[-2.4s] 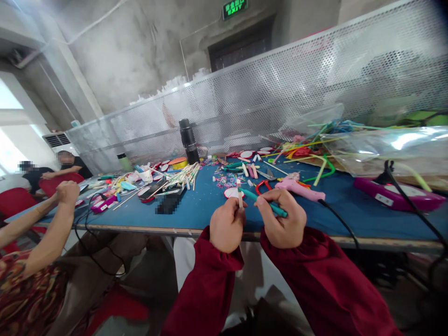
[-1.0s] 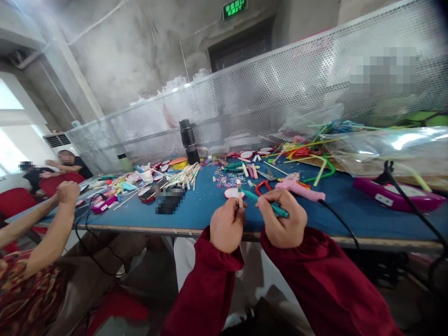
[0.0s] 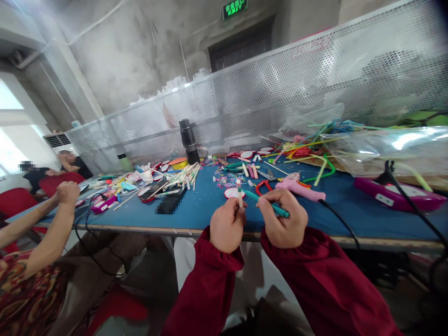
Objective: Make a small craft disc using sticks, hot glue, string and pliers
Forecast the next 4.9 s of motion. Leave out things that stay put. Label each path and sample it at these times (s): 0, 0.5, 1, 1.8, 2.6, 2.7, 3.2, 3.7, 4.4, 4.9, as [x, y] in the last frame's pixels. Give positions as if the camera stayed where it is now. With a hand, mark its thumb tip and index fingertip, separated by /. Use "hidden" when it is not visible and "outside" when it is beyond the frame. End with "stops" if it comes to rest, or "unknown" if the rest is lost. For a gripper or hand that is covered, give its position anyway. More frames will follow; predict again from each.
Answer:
teal marker pen: [265, 203] [266, 204] [266, 204] [267, 203] [267, 204] [265, 204] [265, 203] [268, 193] [259, 185] [259, 166]
right hand: [261, 199]/[262, 204] [260, 199]/[262, 204] [261, 199]/[263, 205] [261, 198]/[262, 203] [261, 198]/[262, 202] [259, 199]/[261, 204] [259, 198]/[260, 203] [261, 193]/[258, 189] [262, 190]/[253, 184] [265, 173]/[257, 167]

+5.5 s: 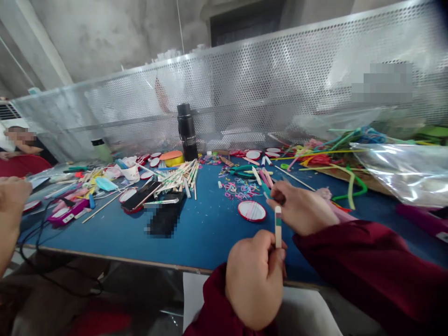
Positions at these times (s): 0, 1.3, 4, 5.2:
wooden craft stick: [279, 231] [285, 221] [280, 229] [282, 231]
teal marker pen: [270, 194] [267, 209] stops
left hand: [279, 252]/[286, 253] [293, 245]/[280, 256] [291, 229]/[275, 220] [287, 227]/[265, 221]
right hand: [272, 198]/[274, 197] [282, 230]/[281, 237] unknown

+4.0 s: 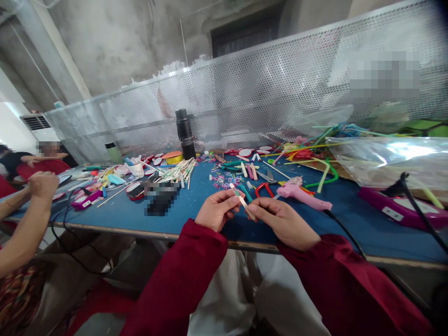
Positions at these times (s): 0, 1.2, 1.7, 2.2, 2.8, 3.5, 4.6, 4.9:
pink hot glue gun: [301, 195] hidden [302, 226] [301, 226] [301, 227] [304, 230] [299, 225] [297, 224]

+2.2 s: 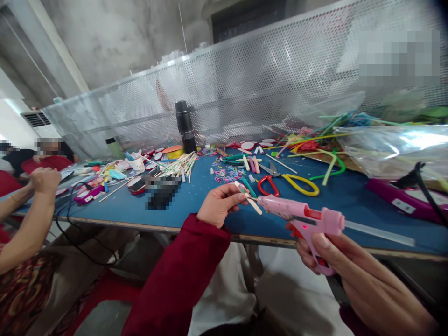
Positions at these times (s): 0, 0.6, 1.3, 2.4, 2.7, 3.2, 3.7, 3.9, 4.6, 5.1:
pink hot glue gun: [305, 218] [306, 220] [309, 223] [304, 218] [302, 217] [307, 223] [309, 224] [314, 222] [305, 217] [306, 218]
right hand: [309, 233]/[306, 260] [311, 234]/[311, 264] [312, 237]/[313, 269] [308, 230]/[307, 259] [307, 230]/[307, 258] [309, 236]/[311, 263] [311, 241]/[313, 267] [321, 235]/[314, 262] [313, 229]/[308, 260] [316, 231]/[310, 261]

